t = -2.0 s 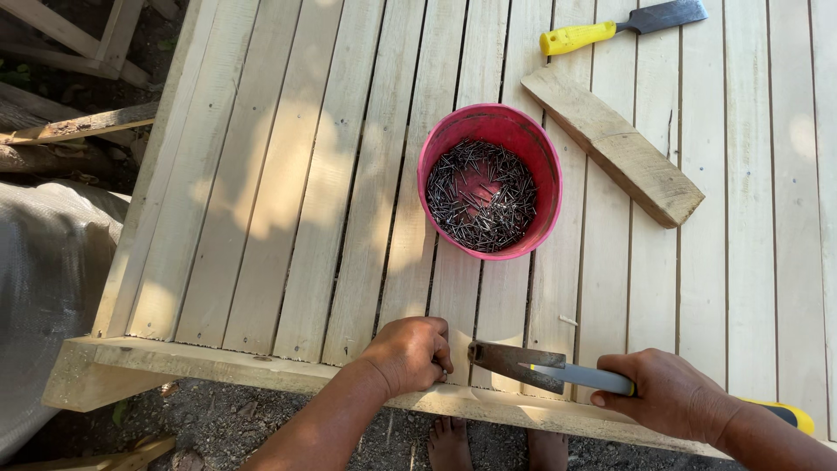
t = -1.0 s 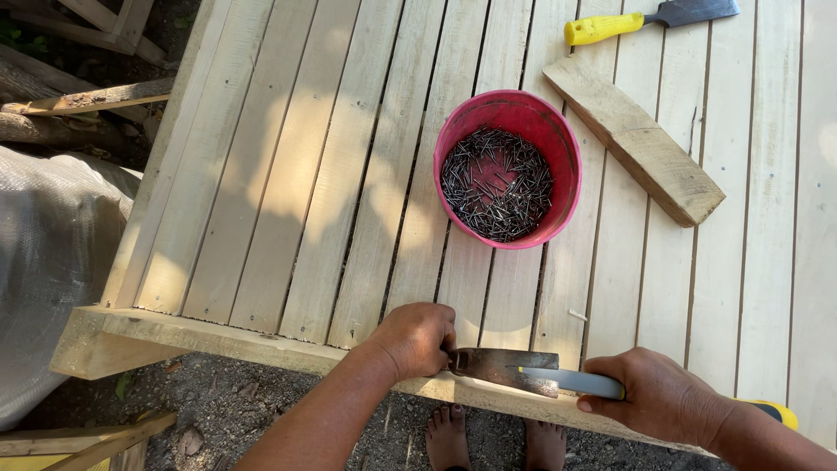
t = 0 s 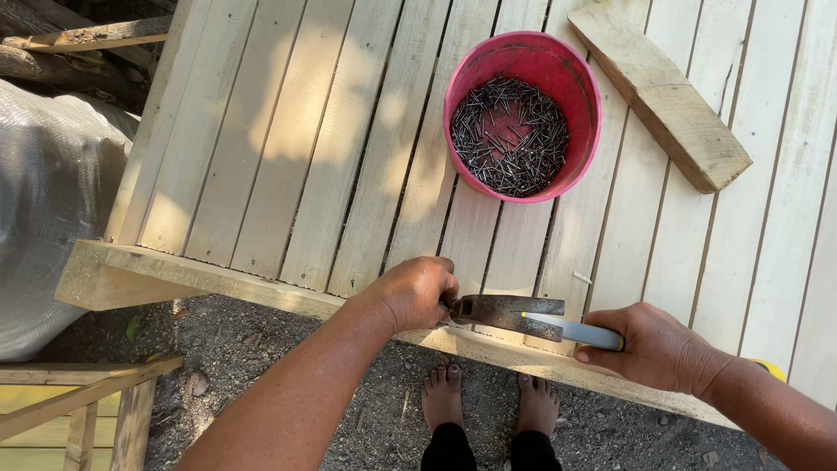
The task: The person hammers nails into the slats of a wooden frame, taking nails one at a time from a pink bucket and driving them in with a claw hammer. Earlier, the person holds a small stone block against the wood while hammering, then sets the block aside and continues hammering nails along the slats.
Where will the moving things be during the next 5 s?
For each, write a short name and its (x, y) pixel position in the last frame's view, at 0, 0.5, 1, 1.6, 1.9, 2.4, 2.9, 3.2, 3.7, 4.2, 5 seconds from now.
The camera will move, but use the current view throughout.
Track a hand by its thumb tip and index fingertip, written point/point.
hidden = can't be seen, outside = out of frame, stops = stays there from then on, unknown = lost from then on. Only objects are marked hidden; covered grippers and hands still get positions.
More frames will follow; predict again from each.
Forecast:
claw hammer with grey and yellow handle: (582, 332) (582, 332) (581, 332) (574, 329) (571, 330) (573, 328) (572, 326) (570, 325) (605, 287) (594, 283) (600, 276)
left hand: (444, 321)/(450, 306) (446, 320)/(446, 310) (441, 318)/(448, 305) (446, 277)/(477, 228) (445, 280)/(474, 229) (446, 279)/(474, 232) (436, 267)/(475, 233) (432, 264)/(472, 232) (479, 189)/(486, 184) (497, 177)/(515, 173) (489, 174)/(489, 171)
right hand: (570, 355)/(580, 341) (573, 357)/(583, 342) (569, 357)/(580, 344) (558, 350)/(572, 337) (557, 351)/(574, 346) (571, 351)/(588, 344) (563, 349)/(584, 347) (568, 346)/(583, 342) (598, 302)/(613, 308) (586, 299)/(603, 306) (591, 295)/(605, 294)

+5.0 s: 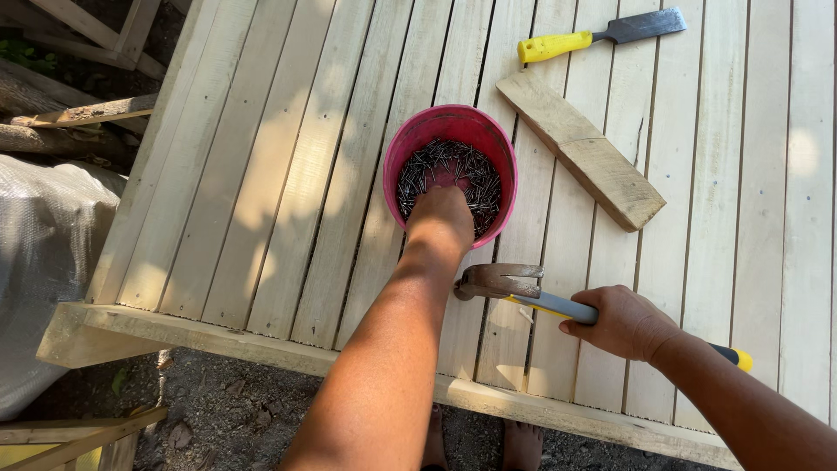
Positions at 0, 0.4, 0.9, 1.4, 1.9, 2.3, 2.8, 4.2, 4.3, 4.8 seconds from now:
claw hammer with grey and yellow handle: (566, 307) (567, 308) (569, 304) (573, 314) (583, 359) (587, 366) (598, 383) (600, 341) stops
small steel nail: hidden (480, 211) (473, 226) (465, 242) (457, 326) (464, 369) (460, 365) (460, 344) (460, 345) (461, 360)
left hand: (454, 217)/(454, 213) (475, 216)/(478, 210) (441, 222)/(464, 180) (455, 237)/(464, 234) (453, 324)/(461, 323) (455, 366)/(464, 360) (455, 367)/(458, 367) (455, 346)/(465, 342) (458, 348)/(466, 344) (459, 361)/(463, 358)
right hand: (559, 326)/(574, 324) (559, 327)/(573, 323) (562, 328)/(576, 320) (564, 333)/(578, 328) (582, 376)/(596, 378) (586, 389)/(601, 391) (595, 403)/(617, 405) (594, 367)/(604, 356) stops

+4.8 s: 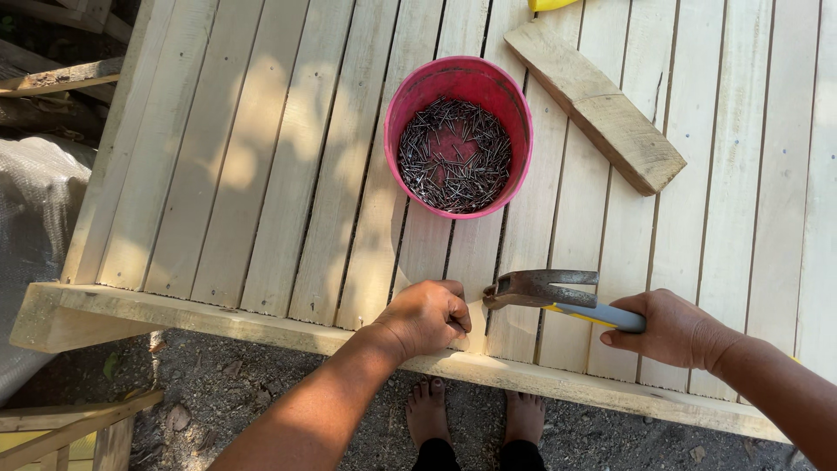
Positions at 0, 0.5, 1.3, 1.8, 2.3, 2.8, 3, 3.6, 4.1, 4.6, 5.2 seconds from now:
claw hammer with grey and yellow handle: (604, 314) (605, 326) (607, 325) (609, 326) (608, 328) (602, 350) (598, 348) (608, 344) (590, 338) (599, 336) (583, 345)
left hand: (463, 336)/(466, 333) (456, 335)/(463, 334) (455, 336)/(462, 336) (462, 349)/(462, 345) (461, 350)/(461, 342) (458, 343)/(461, 339) (458, 338)/(463, 334) (442, 335)/(468, 333) (445, 310)/(455, 312) (443, 308)/(460, 308) (472, 231)/(477, 229)
right hand: (600, 337)/(609, 326) (600, 347)/(609, 341) (600, 347)/(610, 342) (601, 347)/(612, 346) (600, 349)/(615, 350) (596, 370)/(613, 365) (590, 369)/(597, 361) (596, 363)/(609, 359) (573, 361)/(583, 351) (586, 364)/(601, 359) (581, 366)/(595, 365)

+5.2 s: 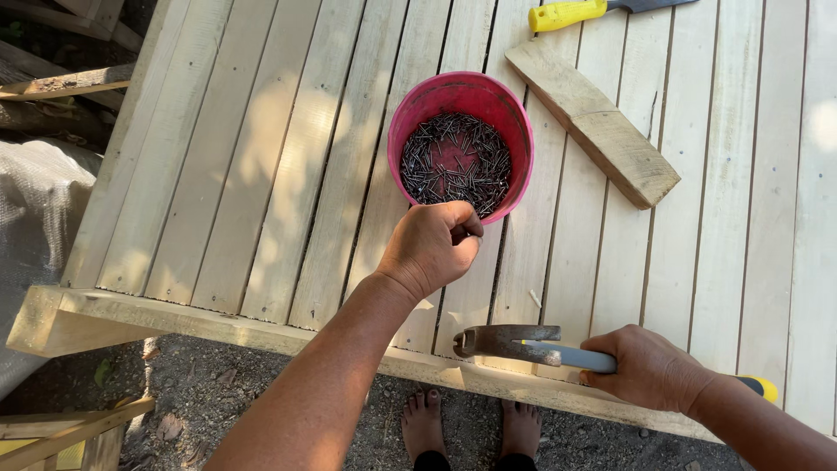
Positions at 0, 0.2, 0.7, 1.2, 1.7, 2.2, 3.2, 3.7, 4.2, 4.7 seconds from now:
claw hammer with grey and yellow handle: (579, 357) (588, 356) (574, 367) (634, 323) (630, 320) (628, 318) (625, 329) (628, 346) (633, 355) (646, 361)
small steel nail: hidden hidden hidden (502, 188) (501, 198) (510, 208) (496, 354) (500, 354) (502, 360) (500, 366)
left hand: (471, 241)/(476, 239) (471, 197)/(475, 192) (473, 190)/(487, 171) (502, 178)/(506, 172) (497, 196)/(501, 190) (508, 202)/(515, 200) (489, 350)/(495, 349) (493, 348)/(499, 349) (498, 365)/(502, 356) (496, 372)/(499, 362)
right hand: (578, 378)/(592, 378) (575, 377)/(586, 373) (578, 381)/(595, 385) (629, 338)/(634, 339) (627, 336)/(630, 333) (626, 334)/(630, 331) (621, 346)/(630, 346) (628, 361)/(641, 363) (627, 373)/(641, 375) (635, 380)/(654, 382)

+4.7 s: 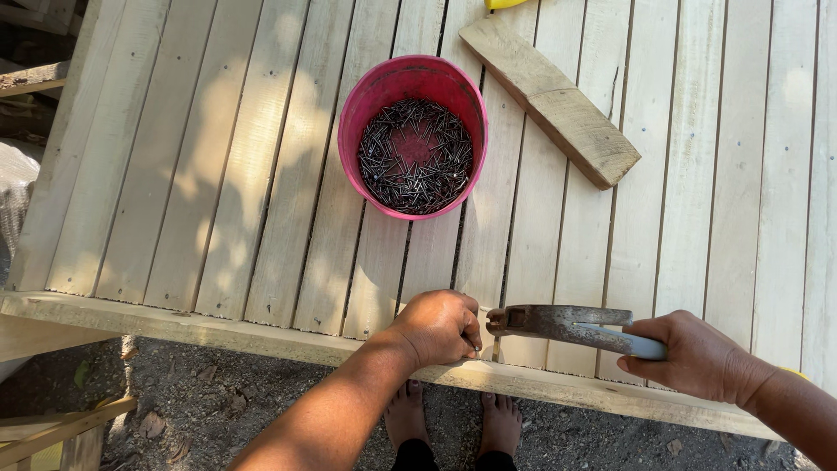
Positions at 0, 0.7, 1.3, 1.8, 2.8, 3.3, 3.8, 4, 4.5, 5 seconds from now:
claw hammer with grey and yellow handle: (623, 343) (611, 360) (627, 347) (609, 347) (593, 346) (611, 293) (606, 295) (605, 295) (598, 290) (590, 284)
left hand: (472, 359)/(476, 349) (464, 355)/(466, 349) (458, 314)/(464, 307) (453, 304)/(466, 310) (456, 307)/(468, 309) (438, 146)/(453, 141) (445, 185)/(455, 175) (462, 176)/(469, 170) (442, 162)/(449, 141) (461, 165)/(465, 151)
right hand: (612, 362)/(631, 363) (604, 377)/(613, 374) (613, 370)/(624, 368) (602, 367)/(614, 369) (601, 362)/(617, 370) (613, 308)/(613, 309) (613, 312)/(610, 310) (612, 310)/(610, 308) (608, 308)/(605, 303) (601, 302)/(598, 300)

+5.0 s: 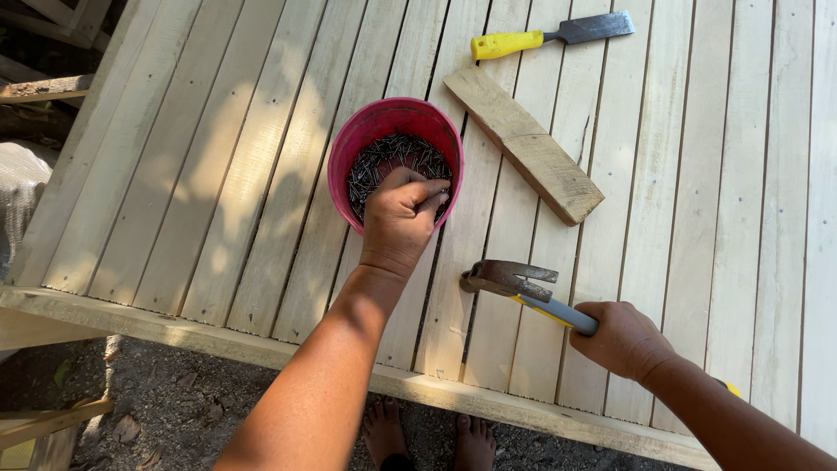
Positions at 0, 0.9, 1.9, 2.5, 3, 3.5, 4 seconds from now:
claw hammer with grey and yellow handle: (566, 314) (568, 320) (615, 391) stops
small steel nail: (446, 192) (468, 324) (480, 372) hidden hidden (482, 368) (482, 370)
left hand: (445, 194)/(450, 182) (468, 322)/(463, 322) (476, 370)/(483, 372) (469, 370)/(474, 377) (471, 363)/(479, 364) (482, 367)/(484, 366) (481, 367)/(486, 369)
right hand: (576, 332)/(574, 330) (575, 342)/(572, 335) (626, 410)/(636, 418) stops

